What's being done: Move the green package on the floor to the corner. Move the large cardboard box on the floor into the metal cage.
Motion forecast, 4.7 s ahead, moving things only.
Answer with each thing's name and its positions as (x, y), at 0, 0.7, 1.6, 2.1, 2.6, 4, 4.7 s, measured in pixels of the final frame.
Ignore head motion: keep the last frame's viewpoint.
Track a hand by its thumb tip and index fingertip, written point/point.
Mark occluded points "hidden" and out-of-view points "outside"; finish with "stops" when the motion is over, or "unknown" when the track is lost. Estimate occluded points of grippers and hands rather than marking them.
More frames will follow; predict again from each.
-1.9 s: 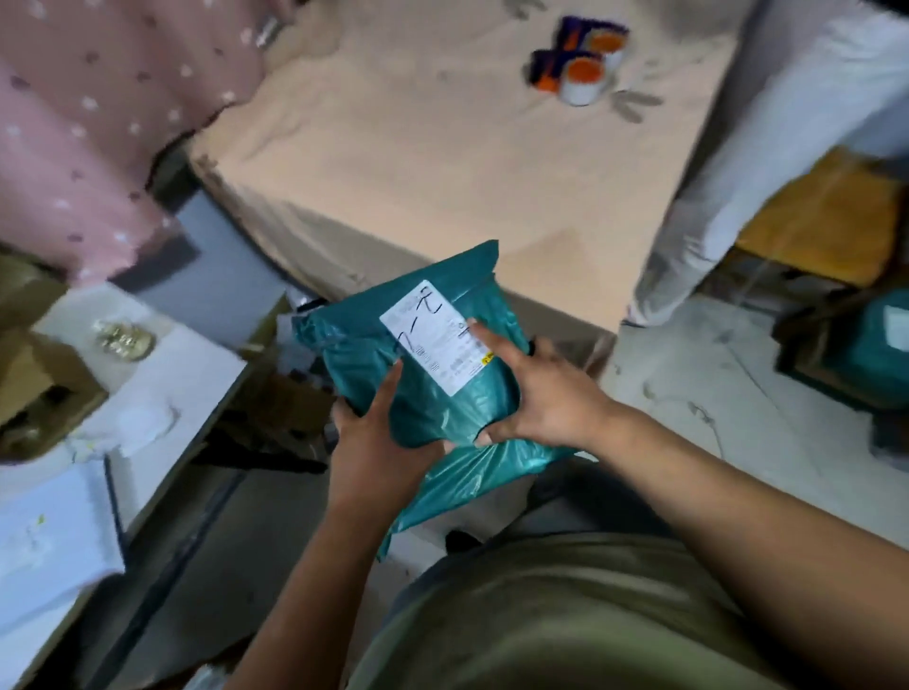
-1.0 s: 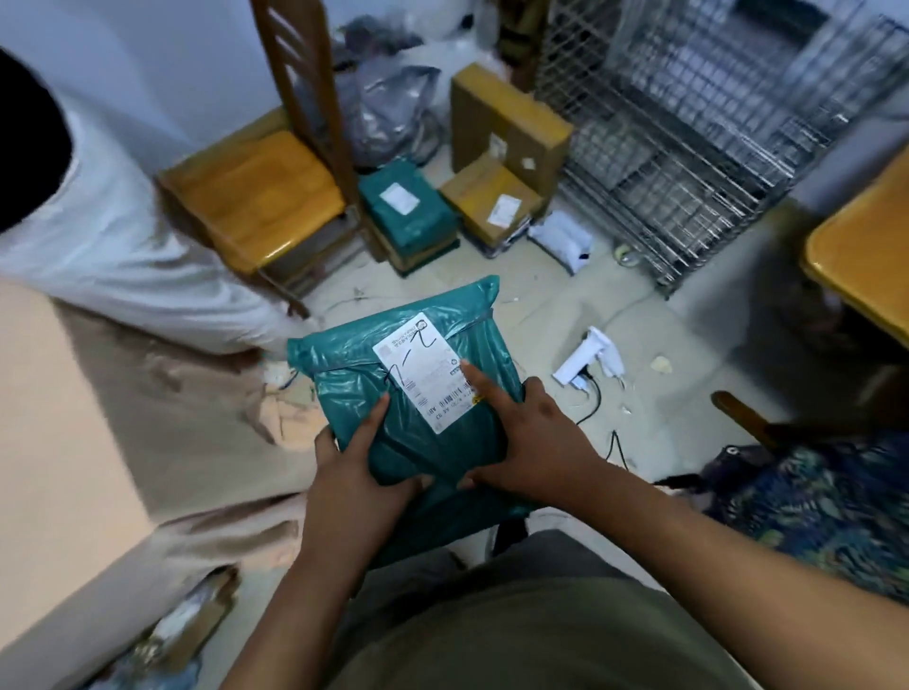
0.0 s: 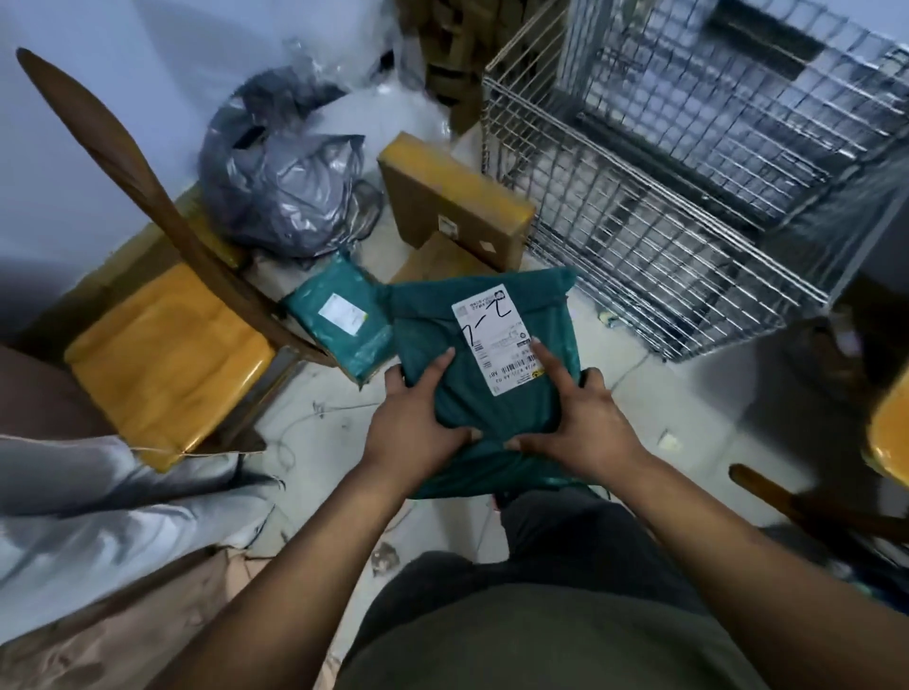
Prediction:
green package with handwritten label: (486, 381) (437, 249) (432, 268) (436, 280) stops
left hand: (481, 432)/(449, 343) (459, 252)/(402, 236) (452, 286)/(428, 265) (479, 256)/(470, 225) (553, 184)/(573, 153) (431, 162)/(417, 126) (424, 150)/(406, 125)
right hand: (506, 444)/(540, 336) (471, 258)/(453, 200) (472, 268)/(465, 237) (498, 236)/(499, 208) (580, 190)/(608, 172) (482, 211)/(518, 190) (478, 218)/(510, 188)

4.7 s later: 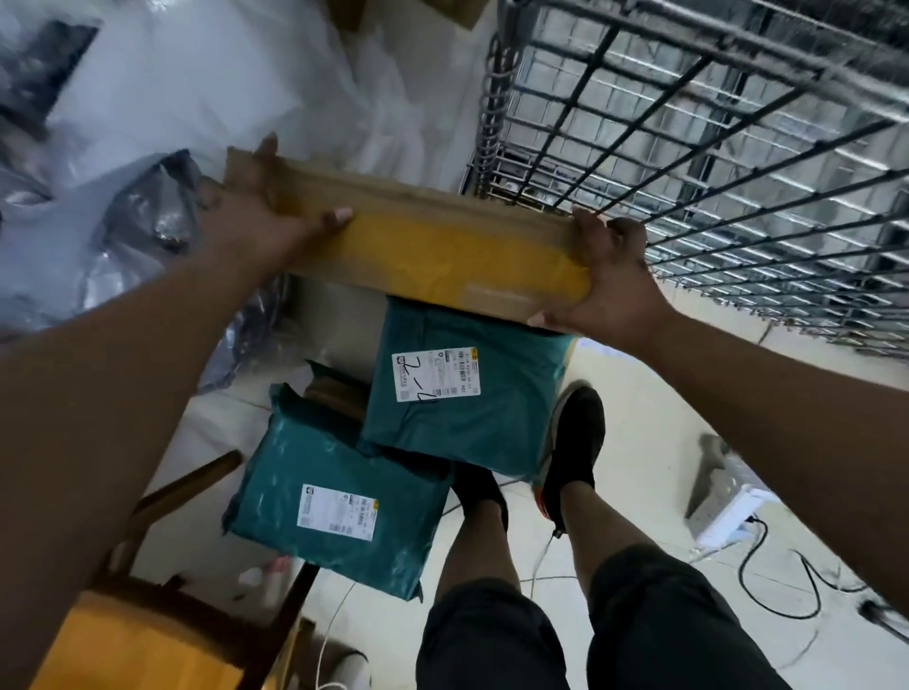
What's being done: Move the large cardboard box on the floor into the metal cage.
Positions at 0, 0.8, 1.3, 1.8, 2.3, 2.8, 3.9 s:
large flat cardboard box with yellow tape: (426, 249) (291, 499) outside hidden hidden outside hidden

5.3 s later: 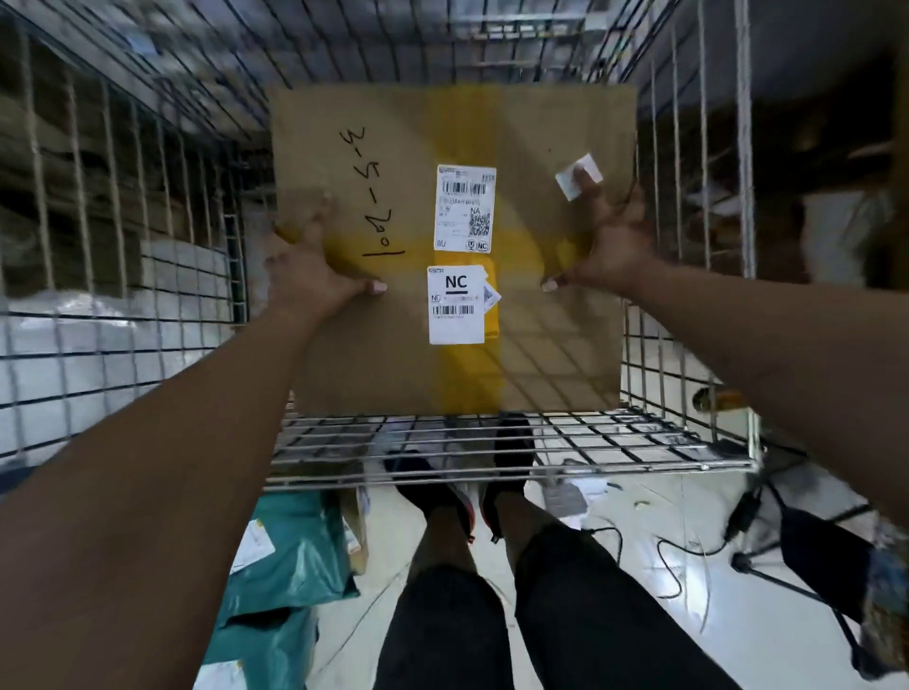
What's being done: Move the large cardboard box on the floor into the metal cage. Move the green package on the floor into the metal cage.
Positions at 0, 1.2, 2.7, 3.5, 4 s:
green package with handwritten label: (291, 548) hidden (244, 564) (228, 563) outside
large flat cardboard box with yellow tape: (457, 253) (482, 286) (445, 298) stops
left hand: (386, 283)/(319, 191) (438, 325)/(422, 257) (245, 636)/(159, 641) (228, 600)/(164, 619) outside
right hand: (545, 285)/(588, 165) (459, 317)/(449, 246) (259, 607)/(205, 553) (237, 602)/(179, 544) outside

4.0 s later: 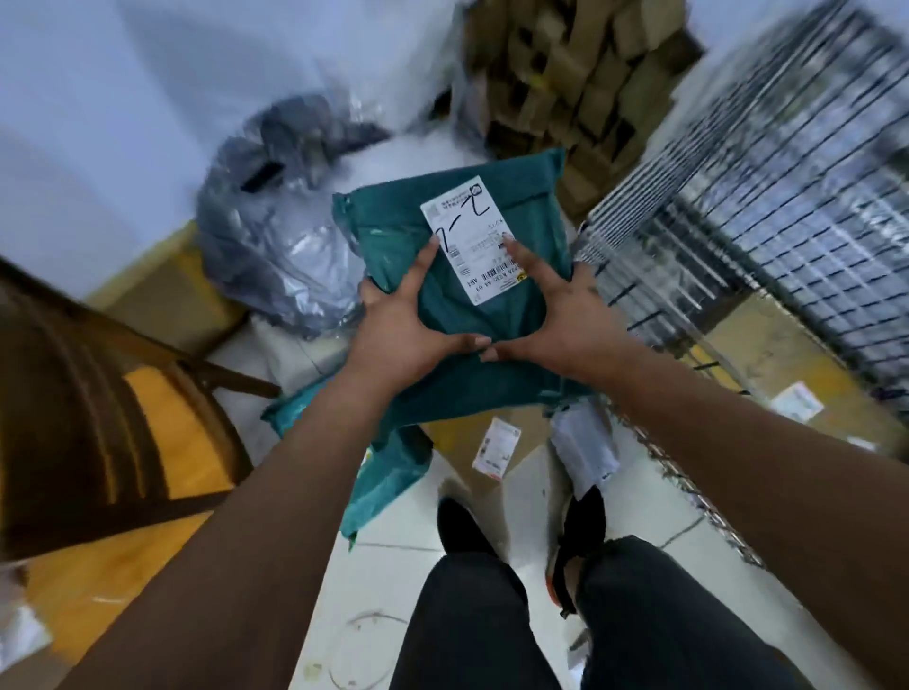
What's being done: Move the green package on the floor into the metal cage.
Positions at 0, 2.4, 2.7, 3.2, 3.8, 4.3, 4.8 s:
green package with handwritten label: (466, 285) (611, 315) (615, 312) (621, 340) stops
green package with printed label: (372, 462) (372, 462) (372, 462) (372, 462) (372, 462) (372, 462) (333, 447)
left hand: (491, 338)/(431, 233) (627, 343)/(598, 353) (642, 340)/(590, 318) (682, 308)/(675, 248) (679, 245)/(649, 156) (383, 418)/(326, 380) (365, 454)/(307, 431)
right hand: (481, 349)/(509, 232) (645, 330)/(634, 286) (640, 339)/(633, 289) (680, 303)/(687, 248) (726, 228)/(733, 147) (464, 393)/(447, 337) (376, 458)/(362, 402)

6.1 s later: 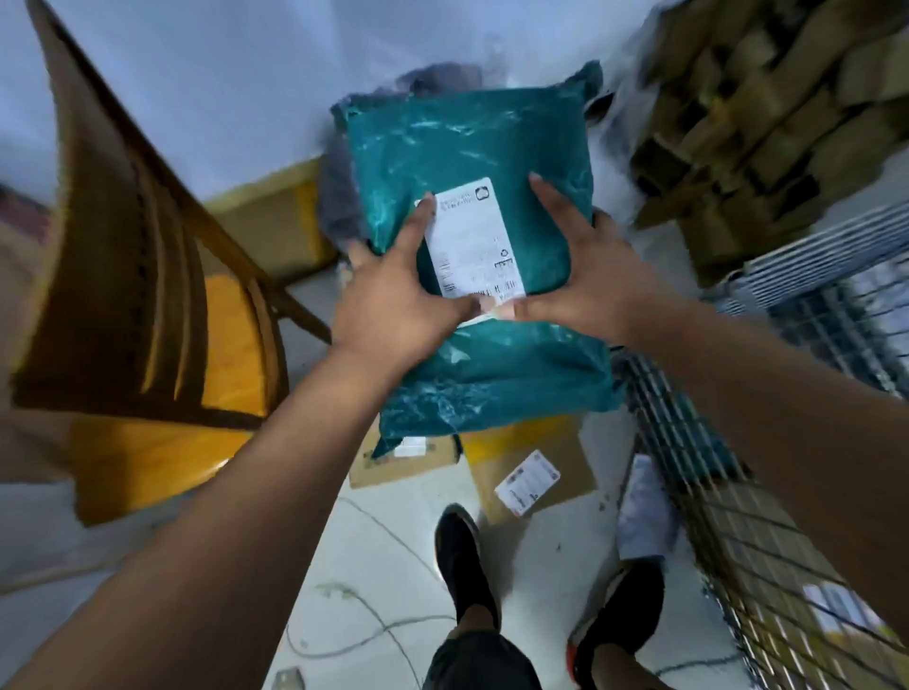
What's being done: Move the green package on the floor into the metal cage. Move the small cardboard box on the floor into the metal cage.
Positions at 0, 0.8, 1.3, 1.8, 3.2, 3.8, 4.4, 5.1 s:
green package with printed label: (476, 256) outside outside outside (903, 363) (825, 374) (866, 371) outside
left hand: (489, 296)/(427, 190) outside outside outside (904, 347)/(899, 283) (804, 362)/(808, 307) (859, 386)/(892, 340) outside

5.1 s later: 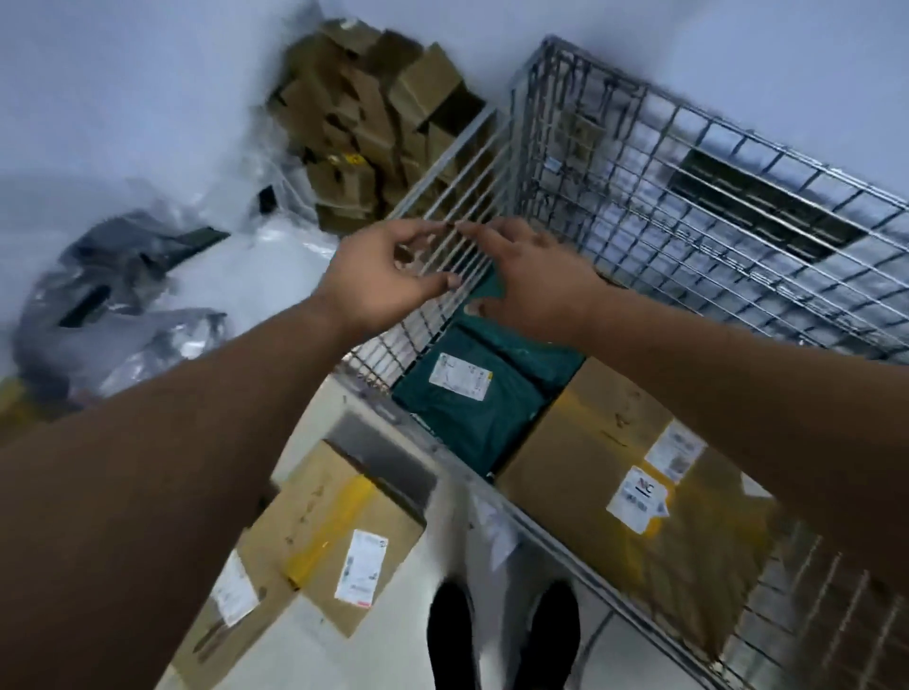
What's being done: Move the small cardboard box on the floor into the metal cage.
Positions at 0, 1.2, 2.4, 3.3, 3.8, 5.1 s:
small cardboard box marked 3-4-3011: (338, 534) (328, 526) outside (531, 324) (486, 352) (350, 352)
left hand: (457, 276)/(443, 228) (331, 569)/(287, 541) outside (504, 351)/(507, 271) (455, 368)/(474, 316) (223, 421)/(173, 353)
right hand: (471, 300)/(461, 215) (352, 553)/(322, 491) outside/(25, 259) (524, 356)/(595, 299) (475, 379)/(528, 343) (223, 419)/(195, 372)

